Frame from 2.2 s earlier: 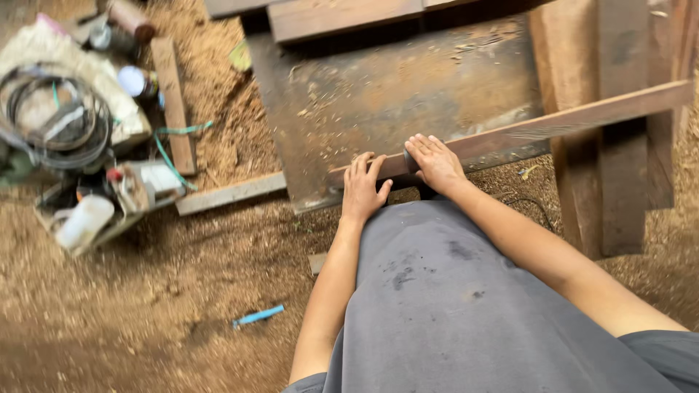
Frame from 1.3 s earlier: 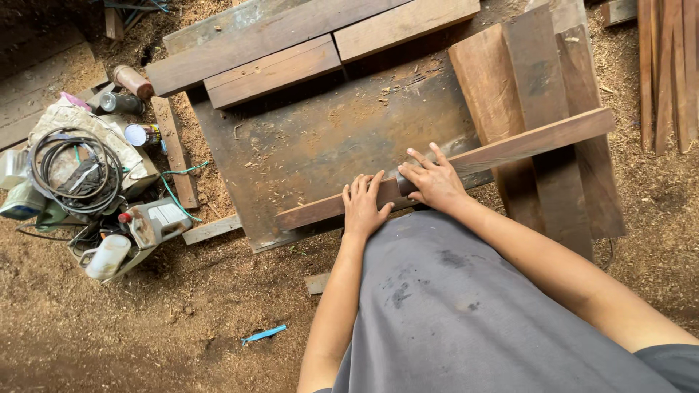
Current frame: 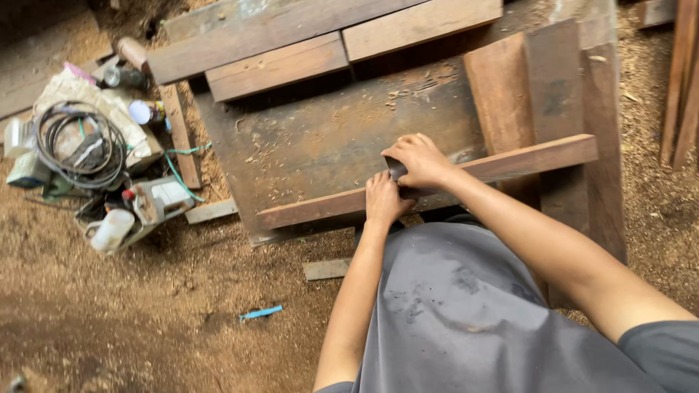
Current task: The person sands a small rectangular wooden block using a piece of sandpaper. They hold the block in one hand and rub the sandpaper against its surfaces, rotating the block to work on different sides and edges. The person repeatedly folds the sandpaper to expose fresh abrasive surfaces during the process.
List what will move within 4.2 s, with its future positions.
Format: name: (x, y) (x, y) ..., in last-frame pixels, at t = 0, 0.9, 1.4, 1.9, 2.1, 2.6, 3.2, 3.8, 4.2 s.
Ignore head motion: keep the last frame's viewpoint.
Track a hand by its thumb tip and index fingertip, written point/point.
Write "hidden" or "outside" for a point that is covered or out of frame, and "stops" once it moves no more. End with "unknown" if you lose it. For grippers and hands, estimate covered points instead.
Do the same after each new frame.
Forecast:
long narrow dark wooden plank: (431, 182) (462, 211) (658, 380) outside (684, 174) (663, 162) (552, 149) stops
small dark piece of sandpaper: (395, 168) (397, 148) stops
short reddish-brown wooden block: (277, 67) (277, 67) (277, 67) (277, 67) (277, 67) (277, 67) (277, 67) (277, 67) (286, 102)
left hand: (411, 199)/(399, 174) (384, 236)/(381, 210) (494, 264)/(525, 250) (633, 207)/(660, 206) (605, 199)/(667, 172) (442, 175)/(445, 156) (372, 174)/(368, 156) (321, 126)/(294, 92) (323, 134)/(297, 86)
right hand: (403, 181)/(386, 153) (431, 219)/(417, 205) (536, 313)/(560, 282) (589, 253)/(645, 246) (577, 237)/(648, 208) (614, 224)/(671, 204) (457, 176)/(459, 158) (334, 124)/(320, 78) (326, 136)/(329, 87)

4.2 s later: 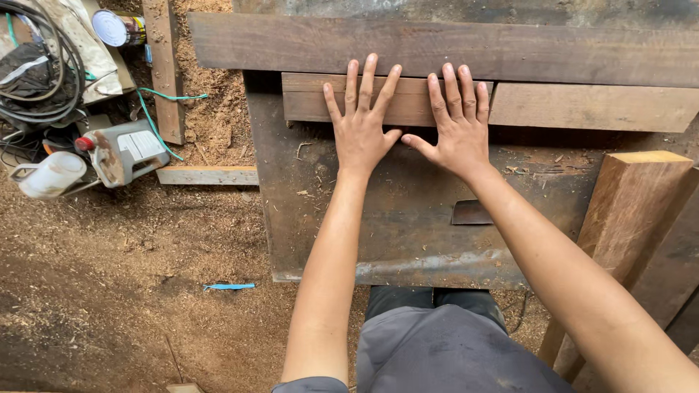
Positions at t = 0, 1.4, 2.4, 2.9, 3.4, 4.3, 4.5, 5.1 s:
small dark piece of sandpaper: (471, 213) (471, 213) (490, 128) (486, 125) (487, 124) (425, 303) (408, 306) (453, 310)
short reddish-brown wooden block: (387, 100) (440, 322) outside outside outside outside outside outside
left hand: (397, 132)/(398, 70) (439, 267)/(460, 240) (490, 329)/(509, 318) (519, 339)/(525, 315) (505, 335)/(511, 316) (434, 343)/(439, 332) (430, 335)/(437, 314) (429, 315)/(433, 302)
right hand: (403, 139)/(433, 78) (468, 309)/(487, 282) (484, 159)/(510, 137) (500, 147)/(515, 134) (506, 144)/(530, 137) (450, 392)/(455, 390) outside/(423, 383) outside/(445, 369)

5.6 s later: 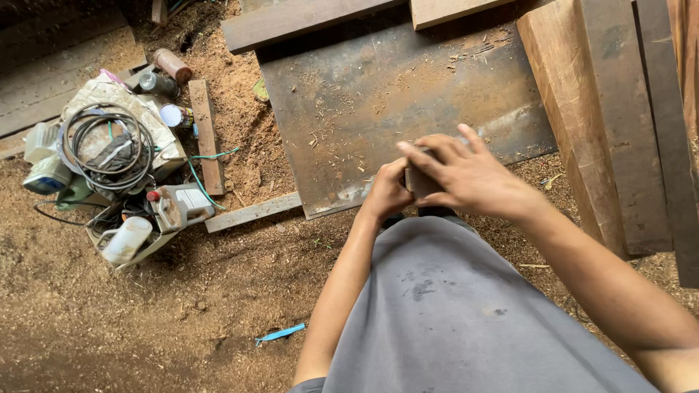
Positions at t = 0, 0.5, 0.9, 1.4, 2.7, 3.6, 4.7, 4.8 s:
small dark piece of sandpaper: (424, 179) (424, 170) (450, 145) (432, 165) (439, 166) (460, 158) (456, 161) (453, 163)
short reddish-brown wooden block: (413, 180) (412, 184) (419, 173) (408, 185) (418, 170) (445, 168) (436, 170) (436, 171)
left hand: (425, 185)/(424, 165) (421, 180)/(425, 163) (426, 182)/(423, 162) (422, 177)/(423, 158) (437, 180)/(420, 150) (432, 184)/(432, 162) (457, 178)/(435, 153) (459, 180)/(434, 152)
right hand: (421, 207)/(406, 146) (403, 183)/(394, 149) (418, 162)/(418, 123) (398, 188)/(395, 149) (442, 167)/(429, 131) (475, 147)/(436, 129) (471, 148)/(433, 129) (470, 149)/(433, 131)

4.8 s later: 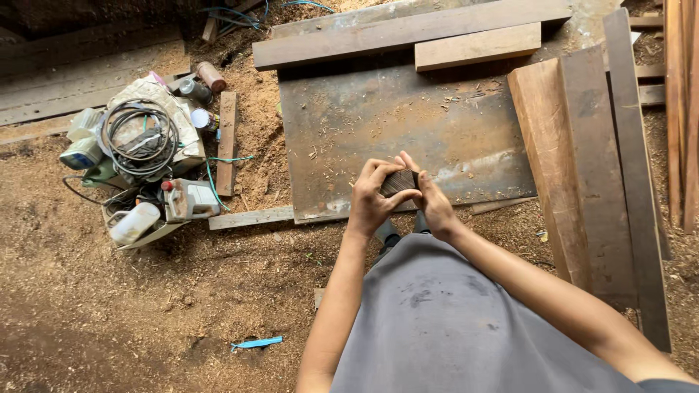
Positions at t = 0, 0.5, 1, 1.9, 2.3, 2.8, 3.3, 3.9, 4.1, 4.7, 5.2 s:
small dark piece of sandpaper: (414, 179) (402, 186) (407, 181) (398, 191) (381, 191) (385, 189) (391, 176) (393, 192) (413, 189) (406, 192) (392, 192)
short reddish-brown wooden block: (399, 183) (394, 186) (396, 176) (390, 182) (374, 190) (378, 191) (380, 186) (389, 195) (398, 201) (392, 201) (380, 191)
left hand: (417, 194)/(398, 166) (415, 203)/(405, 172) (415, 188)/(417, 162) (410, 196)/(420, 173) (396, 199)/(397, 160) (395, 189)/(382, 171) (400, 188)/(383, 174) (406, 197)/(388, 168) (415, 206)/(400, 185) (408, 202)/(394, 178) (391, 196)/(390, 175)
right hand: (427, 167)/(403, 150) (417, 180)/(403, 150) (387, 177)/(417, 151) (370, 195)/(407, 160) (361, 210)/(371, 163) (381, 215)/(365, 167) (385, 210)/(369, 161) (391, 218)/(375, 173) (404, 219)/(389, 173) (406, 218)/(383, 178) (380, 216)/(374, 169)

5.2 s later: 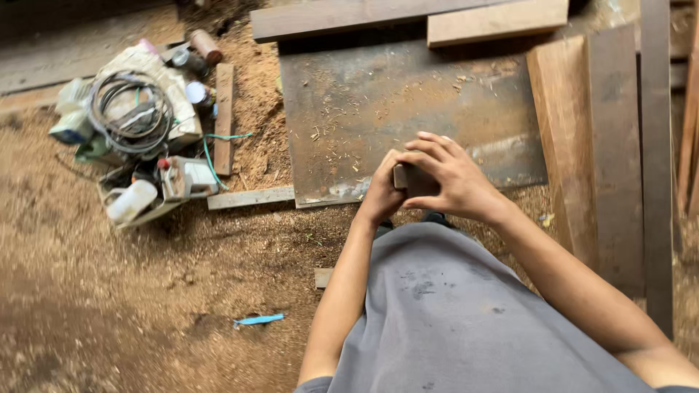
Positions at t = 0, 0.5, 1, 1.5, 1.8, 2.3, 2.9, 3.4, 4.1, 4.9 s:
small dark piece of sandpaper: (421, 180) (435, 161) (402, 169) (364, 179) (358, 191) (368, 180) (378, 176) (374, 173) (377, 174) (364, 186)
short reddish-brown wooden block: (403, 176) (412, 170) (393, 174) (380, 175) (380, 178) (379, 180) (375, 184) (372, 182) (375, 185) (374, 179)
left hand: (415, 182)/(414, 159) (426, 185)/(417, 135) (392, 184)/(384, 159) (370, 193)/(358, 183) (369, 204)/(355, 193) (366, 205)/(357, 186) (366, 203)/(367, 172) (372, 199)/(365, 170) (377, 206)/(359, 189) (366, 205)/(356, 186)
right hand: (407, 205)/(401, 155) (415, 183)/(430, 132) (425, 150)/(401, 132) (379, 179)/(354, 161) (373, 189)/(351, 175) (373, 173)/(354, 161) (385, 165)/(367, 155) (384, 163)/(364, 156) (378, 167)/(363, 158) (376, 185)/(357, 177)

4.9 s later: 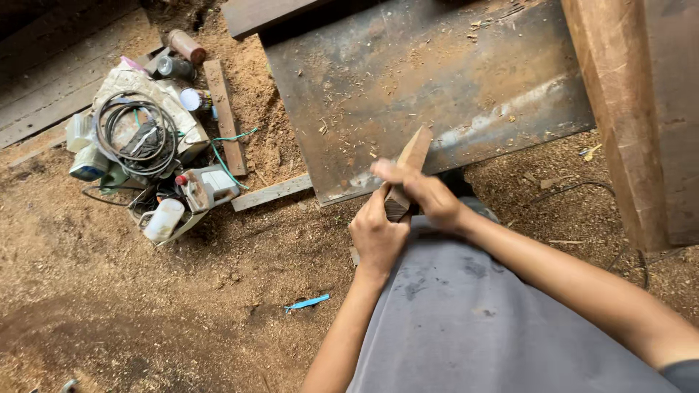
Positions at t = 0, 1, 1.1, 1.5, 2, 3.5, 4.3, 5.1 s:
small dark piece of sandpaper: (398, 181) (396, 173) (406, 166) (417, 158) (409, 162) (404, 169) (405, 187) (401, 208)
left hand: (405, 202)/(389, 184) (407, 205)/(386, 189) (413, 208)/(391, 191) (416, 206)/(390, 188) (411, 204)/(388, 185) (413, 207)/(391, 178) (421, 210)/(401, 189) (419, 216)/(408, 201)
right hand: (413, 180)/(387, 171) (403, 172)/(379, 165) (402, 161)/(380, 154) (417, 149)/(402, 146) (417, 168)/(409, 172) (425, 175)/(415, 179) (428, 196)/(420, 206) (426, 216)/(420, 222)

